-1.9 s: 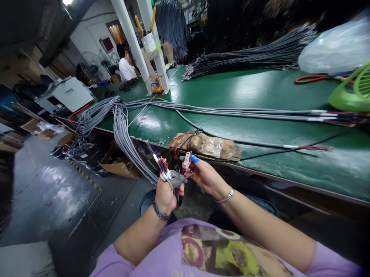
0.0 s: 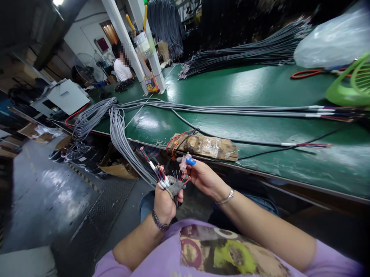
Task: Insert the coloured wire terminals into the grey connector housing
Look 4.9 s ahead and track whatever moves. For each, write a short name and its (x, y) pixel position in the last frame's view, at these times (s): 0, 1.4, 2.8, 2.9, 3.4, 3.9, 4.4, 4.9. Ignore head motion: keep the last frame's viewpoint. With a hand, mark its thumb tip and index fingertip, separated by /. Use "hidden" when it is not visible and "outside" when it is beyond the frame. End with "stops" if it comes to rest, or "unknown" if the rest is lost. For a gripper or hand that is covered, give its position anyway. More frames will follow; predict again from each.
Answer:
left hand: (179, 180)/(178, 187) (178, 175)/(177, 180) (185, 185)/(186, 193) (183, 184)/(185, 191) (182, 185)/(184, 192) (182, 184)/(183, 193) (183, 185)/(184, 192) (178, 181)/(179, 190)
right hand: (187, 159)/(183, 163) (188, 156)/(182, 159) (184, 184)/(187, 186) (184, 183)/(188, 186) (181, 178)/(186, 184) (181, 179)/(185, 184) (180, 181)/(184, 186) (184, 177)/(185, 183)

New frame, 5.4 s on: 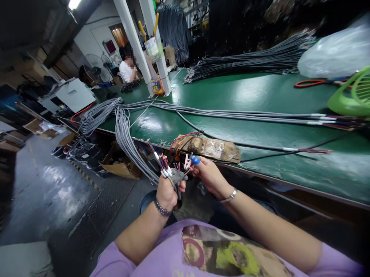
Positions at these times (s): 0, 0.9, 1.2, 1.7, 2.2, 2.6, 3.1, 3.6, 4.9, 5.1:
left hand: (183, 172)/(182, 177) (182, 176)/(183, 182) (182, 173)/(182, 179) (184, 173)/(184, 176) (184, 175)/(185, 183) (192, 187)/(190, 191) (183, 178)/(185, 185) (180, 177)/(181, 182) (186, 176)/(182, 180) (184, 178)/(182, 183)
right hand: (192, 156)/(191, 165) (194, 154)/(187, 161) (191, 155)/(185, 160) (191, 156)/(188, 160) (196, 169)/(189, 174) (186, 182)/(189, 185) (187, 177)/(189, 182) (188, 180)/(192, 183) (195, 152)/(186, 159) (193, 153)/(186, 159)

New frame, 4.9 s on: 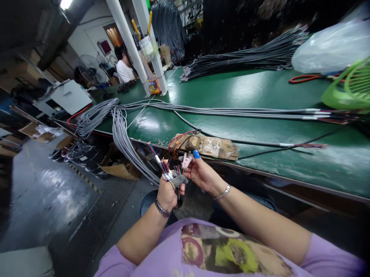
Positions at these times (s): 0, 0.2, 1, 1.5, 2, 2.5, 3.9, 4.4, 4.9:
right hand: (193, 151)/(184, 158) (190, 153)/(184, 159) (190, 152)/(182, 159) (189, 152)/(183, 158) (193, 151)/(183, 159) (188, 157)/(185, 161) (189, 156)/(185, 160) (190, 152)/(183, 160) (195, 155)/(187, 164)

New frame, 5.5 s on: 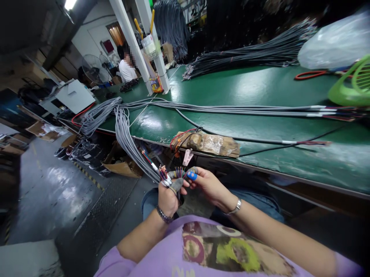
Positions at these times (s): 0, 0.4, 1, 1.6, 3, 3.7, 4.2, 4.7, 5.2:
left hand: (183, 178)/(184, 180) (180, 179)/(181, 175) (180, 171)/(182, 169) (177, 175)/(178, 174) (186, 187)/(188, 178) (187, 185)/(184, 189) (181, 176)/(179, 182) (187, 180)/(184, 188) (187, 183)/(184, 192)
right hand: (187, 173)/(189, 178) (195, 159)/(191, 166) (191, 149)/(186, 156) (200, 154)/(194, 161) (184, 188)/(184, 189) (184, 181)/(187, 180) (188, 182)/(189, 183) (185, 179)/(189, 181) (184, 179)/(187, 180)

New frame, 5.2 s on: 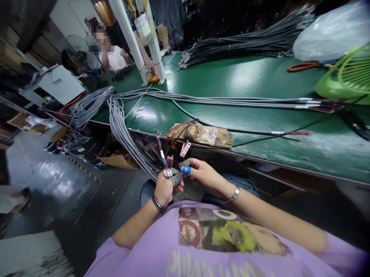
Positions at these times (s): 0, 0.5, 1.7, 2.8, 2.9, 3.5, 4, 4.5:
left hand: (184, 172)/(181, 181) (181, 170)/(179, 179) (180, 164)/(177, 167) (181, 167)/(178, 169) (182, 168)/(178, 171) (180, 163)/(177, 166) (184, 164)/(179, 167) (183, 167)/(180, 172)
right hand: (182, 169)/(184, 169) (184, 165)/(186, 167) (188, 142)/(183, 150) (190, 142)/(184, 150) (186, 145)/(183, 150) (189, 143)/(183, 151) (188, 140)/(182, 148) (187, 145)/(184, 150)

